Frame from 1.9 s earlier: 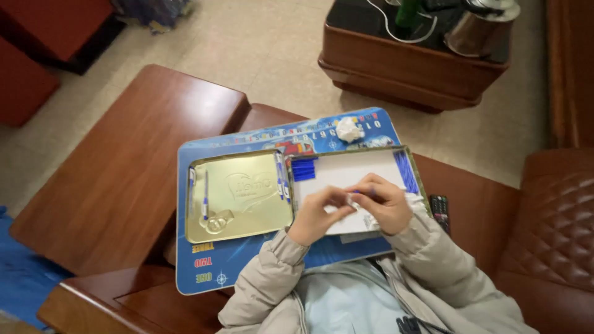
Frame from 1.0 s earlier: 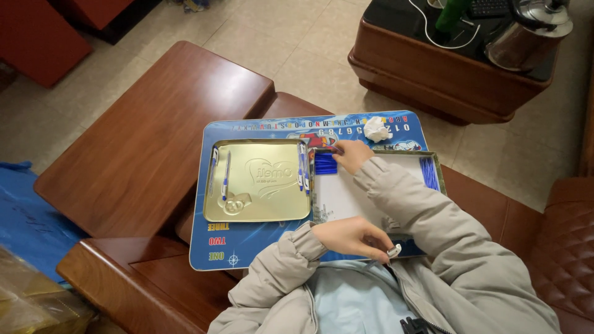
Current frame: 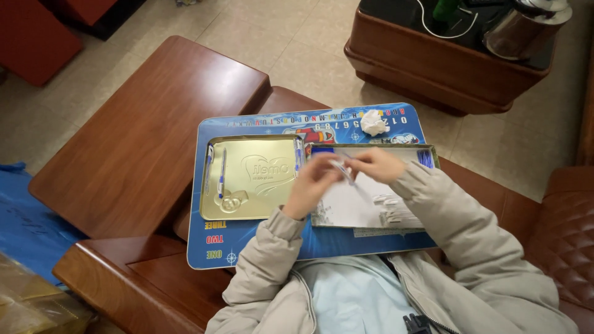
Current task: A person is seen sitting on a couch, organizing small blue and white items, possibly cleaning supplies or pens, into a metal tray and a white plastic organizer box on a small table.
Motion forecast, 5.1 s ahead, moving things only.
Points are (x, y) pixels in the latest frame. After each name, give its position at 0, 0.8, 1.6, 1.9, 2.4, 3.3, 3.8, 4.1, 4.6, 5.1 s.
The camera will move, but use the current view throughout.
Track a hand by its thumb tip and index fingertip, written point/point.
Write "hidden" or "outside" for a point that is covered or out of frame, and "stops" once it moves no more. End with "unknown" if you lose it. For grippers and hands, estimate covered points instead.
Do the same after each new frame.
clear pen barrel with white clip: (343, 172) (430, 109) (401, 198) hidden hidden hidden hidden hidden hidden hidden
thin blue rod: hidden (458, 109) (402, 185) (416, 157) hidden hidden hidden hidden hidden hidden
blue ink refill: hidden (377, 170) (365, 162) (380, 172) (324, 145) (378, 160) (432, 175) hidden hidden hidden
left hand: (339, 173)/(341, 154) (368, 192)/(372, 187) (360, 183)/(365, 179) (364, 193)/(367, 188) (317, 164)/(319, 160) (351, 187)/(355, 184) (316, 177)/(318, 169) (303, 175)/(302, 166) (296, 175)/(304, 167) (295, 178)/(301, 171)
right hand: (348, 164)/(345, 177) (426, 115)/(421, 106) (402, 198)/(399, 194) (405, 162)/(396, 146) (342, 189)/(341, 184) (375, 155)/(376, 151) (425, 166)/(433, 168) (425, 163)/(441, 160) (419, 168)/(437, 155) (423, 164)/(440, 152)

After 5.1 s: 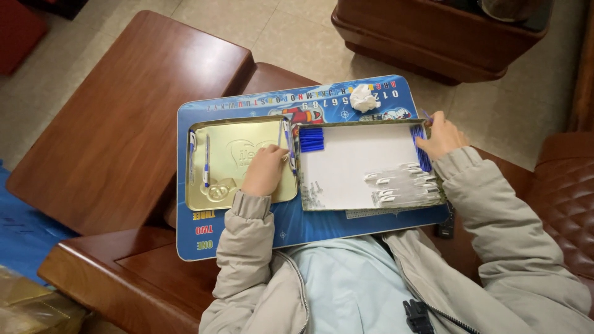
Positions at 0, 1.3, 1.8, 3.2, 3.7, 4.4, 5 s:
clear pen barrel with white clip: (280, 141) (357, 167) (347, 168) (267, 147) (278, 144) (328, 130) (418, 67)
thin blue rod: hidden (392, 184) (398, 171) hidden hidden hidden (458, 58)
left hand: (282, 161)/(288, 154) (341, 161)/(339, 145) (354, 174)/(353, 158) (263, 132)/(273, 126) (276, 132)/(285, 126) (296, 134)/(302, 132) (339, 162)/(345, 160)
right hand: (414, 140)/(431, 126) (360, 168)/(351, 160) (365, 167)/(355, 164) (333, 128)/(334, 123) (315, 134)/(316, 128) (349, 132)/(344, 120) (412, 71)/(406, 61)

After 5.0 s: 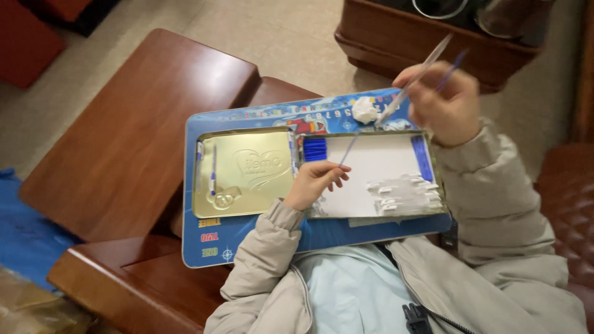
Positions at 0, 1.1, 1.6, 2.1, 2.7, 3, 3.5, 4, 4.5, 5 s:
black remote control: (451, 199) (451, 199) (451, 199) (451, 199) (451, 199) (451, 199) (451, 199) (456, 198) (458, 203) (516, 159)
thin blue rod: (451, 71) (409, 136) hidden hidden (426, 135) (447, 141) (474, 148) (483, 148) (494, 147) (508, 147)
blue ink refill: (349, 150) (362, 154) (286, 150) (317, 189) (421, 154) (424, 158) hidden hidden hidden hidden
left hand: (341, 170)/(347, 168) (346, 175)/(349, 174) (284, 159)/(291, 156) (285, 156)/(292, 155) (302, 171)/(306, 170) (286, 170)/(278, 170) (286, 168)/(281, 165) outside (426, 332)/(463, 308) (261, 157)/(256, 151)
right hand: (409, 83)/(403, 74) (399, 142)/(383, 131) (347, 172)/(337, 163) (314, 191)/(315, 189) (414, 140)/(419, 137) (421, 155)/(433, 159) (466, 147)/(472, 152) (446, 206)/(457, 208) (442, 218)/(456, 220) (478, 155)/(474, 158)

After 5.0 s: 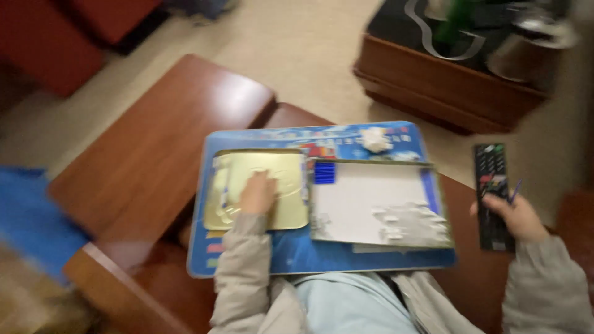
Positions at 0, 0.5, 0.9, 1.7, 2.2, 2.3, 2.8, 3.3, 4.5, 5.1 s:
black remote control: hidden (366, 269) (366, 277) (314, 290) (326, 306) (323, 308) (301, 323) (337, 297) (345, 302) (352, 298)
thin blue rod: (514, 193) (432, 208) (440, 208) (436, 208) (438, 208) (439, 209) (438, 205) (442, 207) (440, 208) (438, 210)
blue and white pen: (226, 186) (226, 186) (226, 186) (227, 180) (254, 176) (253, 178) (296, 181) (299, 188) hidden hidden
blue and white pen: (215, 181) (215, 181) (215, 181) (217, 177) (254, 168) (254, 169) (297, 172) (296, 172) hidden hidden
left hand: (274, 181)/(270, 175) (293, 190)/(282, 186) (301, 189)/(300, 184) (225, 187)/(216, 187) (272, 180)/(266, 178) (259, 179)/(250, 176) (302, 188)/(296, 194) (303, 189)/(299, 181) (273, 185)/(276, 185) (280, 174)/(282, 164)
right hand: (485, 199)/(481, 201) (413, 227)/(409, 223) (418, 224)/(413, 221) (414, 224)/(407, 218) (415, 227)/(406, 212) (416, 225)/(408, 214) (421, 217)/(407, 208) (427, 219)/(410, 209) (424, 220)/(407, 207) (423, 223)/(405, 210)

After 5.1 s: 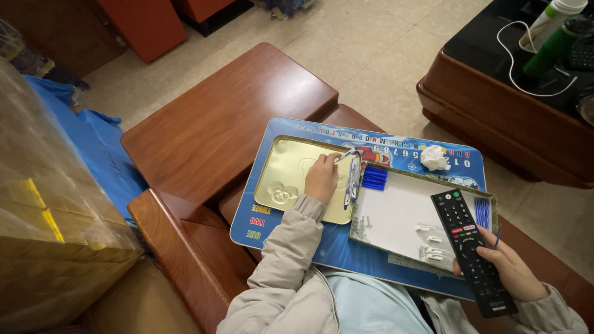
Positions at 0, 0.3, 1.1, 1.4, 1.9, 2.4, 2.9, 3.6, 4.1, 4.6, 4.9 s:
black remote control: (472, 252) (472, 253) (471, 252) (470, 252) (468, 252) (469, 252) (470, 256) (509, 249) hidden hidden hidden
clear pen barrel with white clip: (342, 158) (345, 157) (347, 160) (349, 160) (349, 161) (349, 163) (350, 162) (345, 157) (357, 160) (355, 159) (360, 166)
left hand: (335, 166)/(340, 157) (342, 162)/(340, 159) (346, 164)/(344, 163) (348, 164)/(345, 164) (348, 166)/(347, 163) (349, 168)/(346, 165) (349, 167)/(347, 165) (345, 162)/(344, 160) (356, 165)/(356, 162) (359, 165)/(356, 160) (369, 172)/(365, 164)
right hand: (477, 247)/(458, 230) (477, 247)/(457, 231) (474, 246)/(454, 234) (474, 246)/(454, 233) (472, 246)/(453, 233) (469, 246)/(453, 230) (470, 247)/(455, 237) (506, 247)/(500, 233) (465, 256)/(468, 263) (447, 260)/(447, 266) (520, 253)/(512, 259)

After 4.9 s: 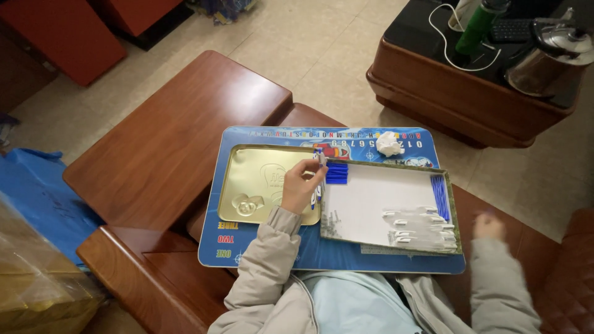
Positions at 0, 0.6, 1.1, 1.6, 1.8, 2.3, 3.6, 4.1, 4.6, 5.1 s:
clear pen barrel with white clip: (319, 164) (377, 204) (380, 208) (381, 205) (386, 211) (377, 256) (356, 180) (396, 180) (424, 212) (412, 220)
thin blue rod: hidden (420, 223) (422, 226) (419, 209) (413, 218) (467, 212) hidden (434, 171) (431, 200) (428, 218)
blue ink refill: hidden hidden hidden hidden hidden hidden hidden (382, 198) (384, 179) (373, 169)
left hand: (329, 168)/(324, 161) (378, 203)/(376, 193) (378, 207)/(378, 194) (384, 211)/(385, 202) (387, 219)/(385, 208) (393, 252)/(399, 253) (337, 173)/(338, 165) (378, 210)/(382, 209) (373, 201)/(376, 201) (365, 193)/(367, 192)
right hand: (478, 217)/(473, 224) (397, 210)/(383, 201) (397, 211)/(386, 203) (414, 203)/(402, 205) (403, 212)/(393, 200) (446, 206)/(441, 207) (384, 205)/(374, 184) (405, 172)/(401, 166) (430, 212)/(428, 207) (424, 226)/(424, 222)

